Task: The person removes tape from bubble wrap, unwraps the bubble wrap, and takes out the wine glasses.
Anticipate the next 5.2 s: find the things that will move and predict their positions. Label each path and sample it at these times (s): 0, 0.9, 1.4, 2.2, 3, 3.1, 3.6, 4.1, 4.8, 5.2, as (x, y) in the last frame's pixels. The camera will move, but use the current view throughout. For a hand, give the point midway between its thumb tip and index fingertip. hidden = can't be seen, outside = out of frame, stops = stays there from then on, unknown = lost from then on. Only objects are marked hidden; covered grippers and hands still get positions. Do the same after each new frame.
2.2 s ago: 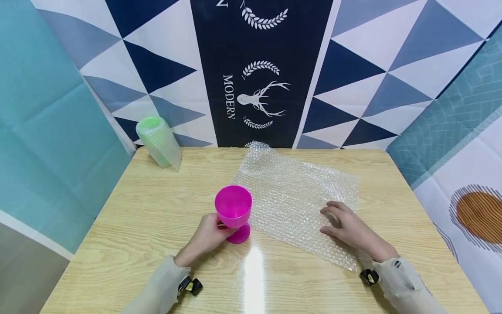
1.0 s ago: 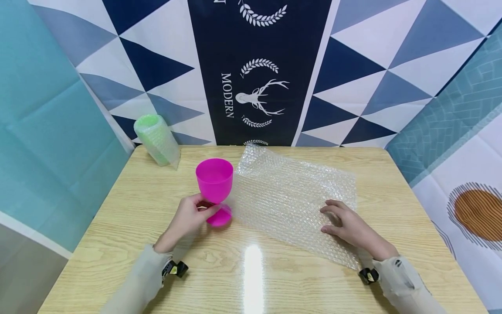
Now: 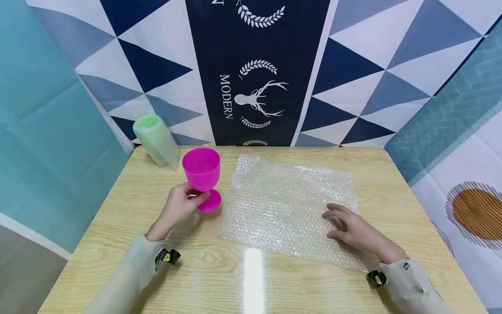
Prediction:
pink plastic wine glass: (202, 177) (197, 174) (200, 170) (200, 171) (203, 167) (203, 166) (208, 163) (202, 156) (202, 153) (207, 151)
left hand: (216, 193) (211, 187) (214, 183) (214, 183) (215, 180) (216, 179) (220, 175) (219, 169) (219, 165) (221, 164)
right hand: (333, 226) (327, 204) stops

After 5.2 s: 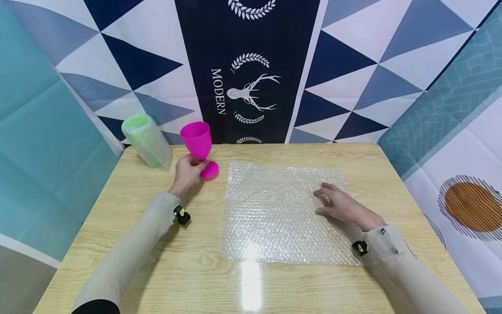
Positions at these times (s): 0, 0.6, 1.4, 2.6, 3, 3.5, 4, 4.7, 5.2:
pink plastic wine glass: (199, 148) (203, 146) (204, 140) (206, 137) (210, 136) (214, 134) stops
left hand: (214, 161) (215, 158) (216, 152) (218, 148) (221, 147) (226, 145) (226, 146) (226, 146) (217, 146)

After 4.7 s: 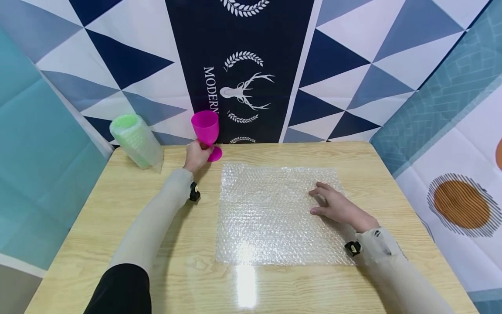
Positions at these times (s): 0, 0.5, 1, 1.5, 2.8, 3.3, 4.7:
clear bubble wrap sheet: (280, 214) (280, 214) (280, 214) (280, 214) (280, 214) (278, 215) (253, 223)
left hand: (219, 146) (210, 146) (206, 156) (213, 170) (262, 204) (257, 215) (227, 225)

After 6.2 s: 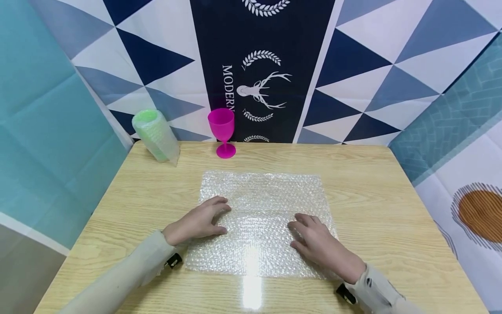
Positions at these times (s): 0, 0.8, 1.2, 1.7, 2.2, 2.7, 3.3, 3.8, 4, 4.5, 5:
clear bubble wrap sheet: (262, 222) (262, 222) (269, 222) (271, 222) (272, 222) (272, 222) (273, 223) (275, 217) (278, 216) (287, 207) (298, 197)
left hand: (236, 221) (223, 229) (228, 230) (229, 230) (218, 218) (214, 236) (215, 242) (218, 233) (220, 229) (230, 221) (240, 213)
right hand: (298, 235) (302, 234) (312, 230) (350, 227) (351, 232) (350, 234) (348, 235) (349, 227) (351, 226) (362, 219) (373, 211)

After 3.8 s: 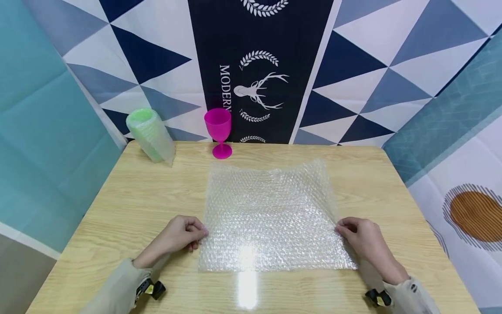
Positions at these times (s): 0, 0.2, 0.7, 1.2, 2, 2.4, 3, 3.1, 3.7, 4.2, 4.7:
clear bubble wrap sheet: (272, 217) (275, 216) (284, 208) (295, 198) (304, 193) (309, 193) (313, 190) (314, 190) (316, 189) (320, 186) (323, 185)
left hand: (215, 235) (217, 230) (227, 222) (237, 214) (246, 208) (252, 207) (257, 206) (257, 205) (261, 204) (266, 201) (271, 199)
right hand: (345, 227) (347, 226) (358, 219) (369, 211) (377, 207) (381, 208) (384, 206) (384, 207) (386, 204) (389, 202) (395, 202)

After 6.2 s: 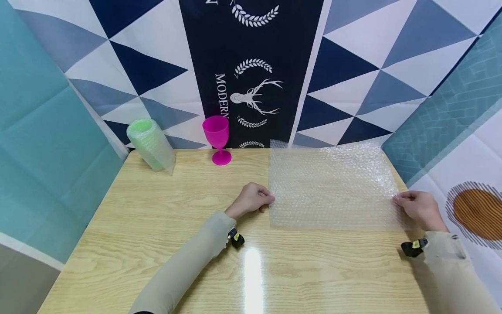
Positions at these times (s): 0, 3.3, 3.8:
clear bubble wrap sheet: (333, 186) (346, 184) (345, 184)
left hand: (281, 200) (298, 194) (298, 195)
right hand: (406, 199) (432, 216) unknown

